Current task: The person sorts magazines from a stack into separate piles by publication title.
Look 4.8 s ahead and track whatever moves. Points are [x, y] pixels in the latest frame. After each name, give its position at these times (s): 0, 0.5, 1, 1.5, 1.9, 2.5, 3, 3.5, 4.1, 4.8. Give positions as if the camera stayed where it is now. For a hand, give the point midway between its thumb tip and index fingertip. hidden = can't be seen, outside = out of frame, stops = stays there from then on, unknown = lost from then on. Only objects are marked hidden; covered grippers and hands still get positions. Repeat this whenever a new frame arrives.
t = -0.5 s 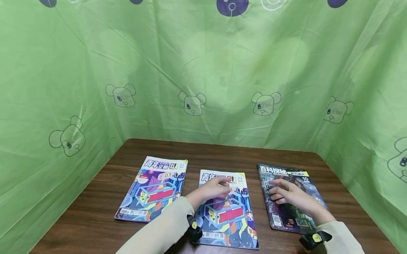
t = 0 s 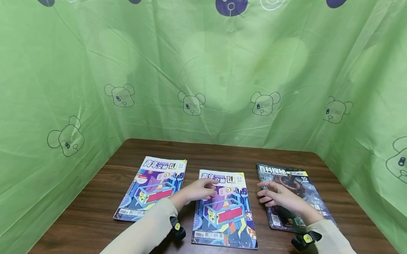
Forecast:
colorful purple illustrated magazine: [224, 207] [224, 207] [224, 207] [224, 206] [224, 205] [225, 202] [224, 200] [224, 195] [219, 191] [198, 188]
left hand: [217, 190] [205, 189] [197, 191] [200, 194] [203, 194] [203, 191] [202, 188] [202, 181] [195, 178] [175, 175]
right hand: [260, 189] [253, 192] [251, 193] [251, 193] [250, 193] [251, 191] [248, 194] [247, 191] [242, 184] [220, 183]

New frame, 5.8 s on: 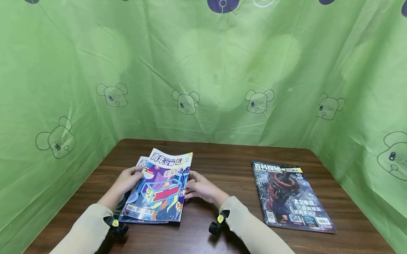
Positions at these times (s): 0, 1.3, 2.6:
colorful purple illustrated magazine: [162, 185] [150, 188] hidden
left hand: [140, 173] [127, 178] unknown
right hand: [184, 180] [174, 181] unknown

